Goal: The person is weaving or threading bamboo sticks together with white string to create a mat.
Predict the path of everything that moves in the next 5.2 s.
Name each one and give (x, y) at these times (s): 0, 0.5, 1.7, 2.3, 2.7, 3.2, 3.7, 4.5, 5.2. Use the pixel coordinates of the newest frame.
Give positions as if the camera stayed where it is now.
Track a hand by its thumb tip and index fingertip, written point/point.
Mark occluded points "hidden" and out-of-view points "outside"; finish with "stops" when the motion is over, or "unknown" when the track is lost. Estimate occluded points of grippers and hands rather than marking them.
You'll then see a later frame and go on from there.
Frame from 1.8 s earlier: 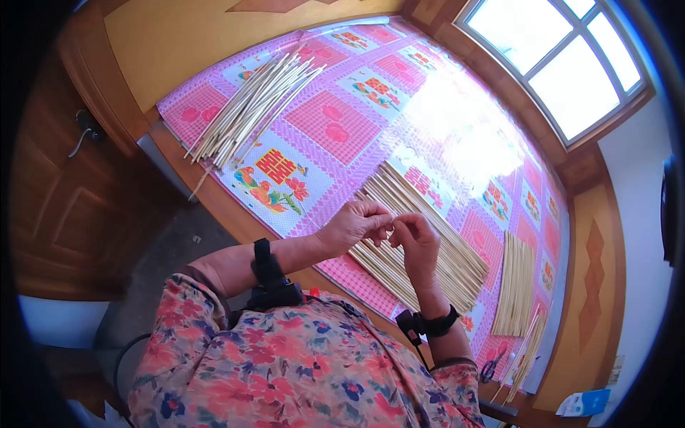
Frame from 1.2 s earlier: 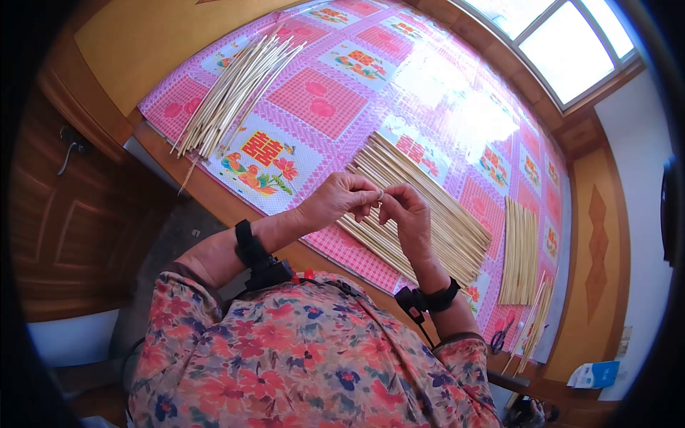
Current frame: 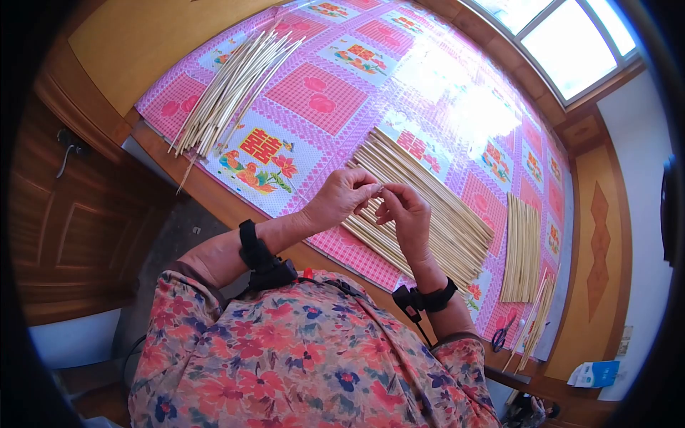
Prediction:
white string with needle: (381, 189) (380, 192) (384, 194) (390, 196) (392, 198) (390, 200) (388, 199) stops
left hand: (377, 184)/(380, 188) (376, 191)/(381, 190) (381, 192)/(384, 192) (387, 194)/(388, 194) (389, 198)/(390, 198) (386, 199)/(387, 201) (385, 198)/(386, 200) (385, 199)/(391, 201) (384, 200)/(390, 208)

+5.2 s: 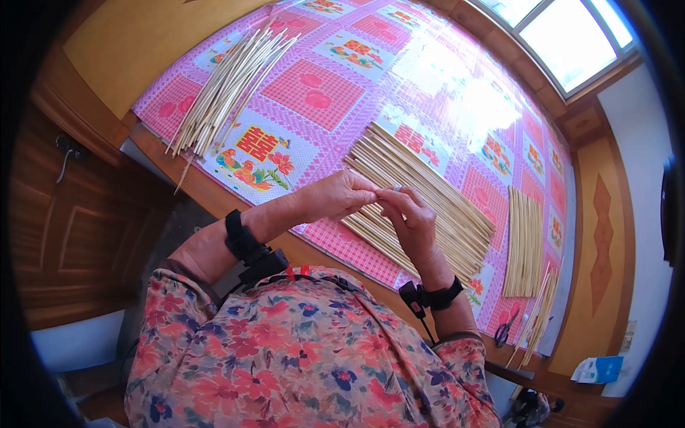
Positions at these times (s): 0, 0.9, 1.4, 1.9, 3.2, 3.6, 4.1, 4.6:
white string with needle: (378, 193) (388, 203) (385, 201) (383, 209) (379, 254) (388, 281) (401, 275) (401, 275)
wide row of bamboo sticks: (423, 210) (423, 210) (423, 210) (423, 210) (423, 210) (423, 210) (435, 223) (419, 219)
single bamboo stick: hidden hidden hidden hidden (389, 258) (389, 258) (402, 266) (382, 263)
left hand: (378, 194)/(385, 203) (382, 196)/(381, 204) (383, 195)/(380, 204) (377, 205)/(376, 212) (339, 173)/(340, 178) (333, 221)/(331, 225) (338, 218)/(348, 208) (353, 221)/(366, 200)
right hand: (382, 203)/(382, 190) (396, 204)/(399, 199) (392, 206)/(392, 197) (392, 209)/(394, 205) (425, 312)/(425, 311) (446, 320)/(445, 319) (460, 296)/(457, 294) (437, 266)/(434, 267)

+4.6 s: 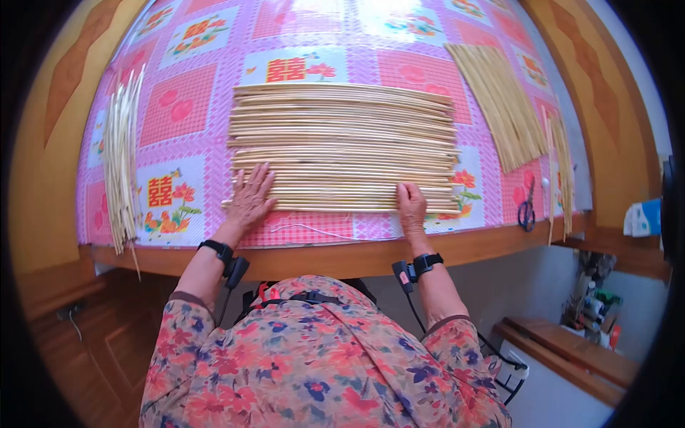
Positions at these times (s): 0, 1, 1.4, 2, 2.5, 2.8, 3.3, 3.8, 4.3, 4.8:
white string with needle: (326, 233) (297, 231) (283, 228) (299, 229) (300, 228) (303, 229) (304, 229) (297, 229) (291, 222) (326, 244)
left hand: (272, 198)/(271, 169) (266, 211)/(269, 205) (269, 208)/(269, 204) (275, 208)/(277, 203) (274, 209)/(275, 205) (275, 209)/(277, 203) (278, 213)/(279, 207) stops
right hand: (400, 184)/(399, 186) (335, 234)/(337, 232) (309, 223)/(312, 222) (321, 201)/(325, 201) (320, 200)/(323, 201) (321, 203)/(325, 203) (323, 202)/(325, 203) (320, 212)/(320, 212) (302, 222)/(301, 222) (297, 224)/(296, 216)

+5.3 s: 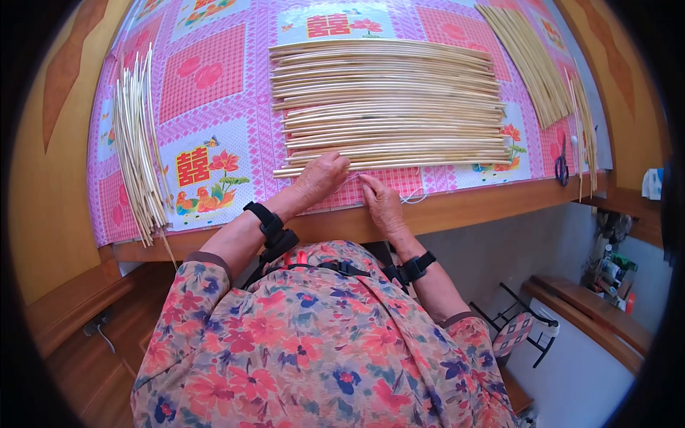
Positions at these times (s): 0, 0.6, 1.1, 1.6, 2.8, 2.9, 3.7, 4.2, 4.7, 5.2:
white string with needle: (407, 199) (408, 198) (408, 199) (408, 198) (391, 175) (388, 176) (404, 172) (443, 135) (495, 88) (436, 120)
left hand: (347, 171)/(344, 165) (347, 170)/(343, 166) (346, 171)/(343, 166) (346, 170)/(344, 166) (343, 174)/(344, 168) (344, 173)/(344, 167) (348, 134)/(338, 104) (344, 134)/(338, 103) (336, 153)/(326, 124) (335, 155)/(325, 126)
right hand: (364, 182)/(361, 173) (365, 186)/(362, 176) (365, 186)/(362, 176) (365, 186)/(362, 176) (393, 137)/(392, 139) (392, 140)/(392, 141) (405, 129)/(402, 131) (464, 81)/(460, 80) (534, 19)/(535, 14) (463, 111)/(465, 110)

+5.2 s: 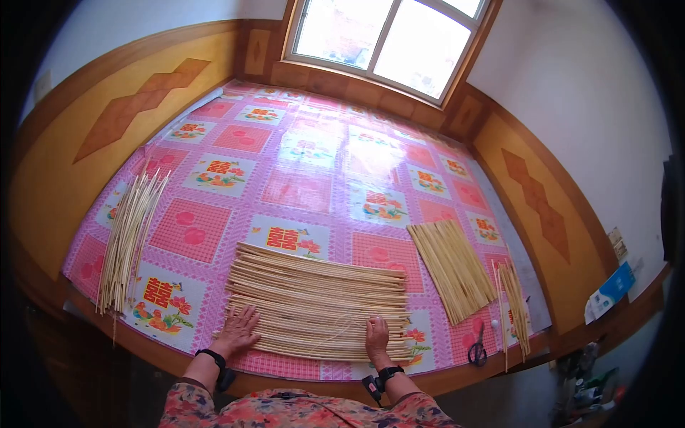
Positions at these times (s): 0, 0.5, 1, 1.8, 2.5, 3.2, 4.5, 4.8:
white string with needle: (342, 326) (340, 330) (346, 329) (343, 328) (347, 344) (332, 368) stops
wide row of bamboo sticks: (318, 304) (318, 304) (318, 304) (318, 304) (318, 304) (318, 304) (323, 322) (326, 325)
left hand: (259, 335)/(257, 313) (255, 335)/(255, 312) (255, 330)/(258, 309) (255, 332)/(255, 312) (261, 356)/(257, 333) (279, 364)/(279, 343) (290, 296)/(281, 274) (292, 296)/(283, 274)
right hand: (366, 320)/(369, 319) (365, 328)/(369, 325) (370, 329)/(372, 327) (368, 330)/(369, 328) (372, 347)/(375, 346) (347, 360)/(350, 358) (338, 361)/(340, 359) (338, 361)/(339, 358)

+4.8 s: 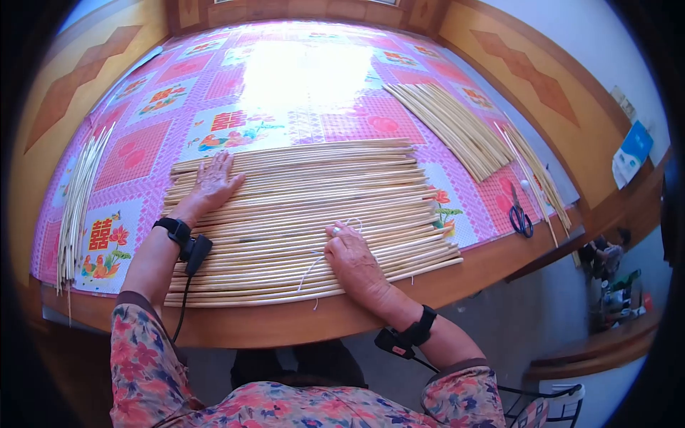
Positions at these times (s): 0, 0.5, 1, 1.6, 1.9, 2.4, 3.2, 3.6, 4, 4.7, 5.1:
white string with needle: (319, 258) (331, 252) (321, 226) (318, 223) (342, 215) (357, 218) (371, 211) (373, 213) (373, 213) (374, 214) (367, 215)
right hand: (329, 251)/(329, 245) (317, 186)/(321, 183) (305, 155)/(307, 154) (306, 150)/(308, 150) (350, 146)/(351, 146) (363, 145)/(365, 147) stops

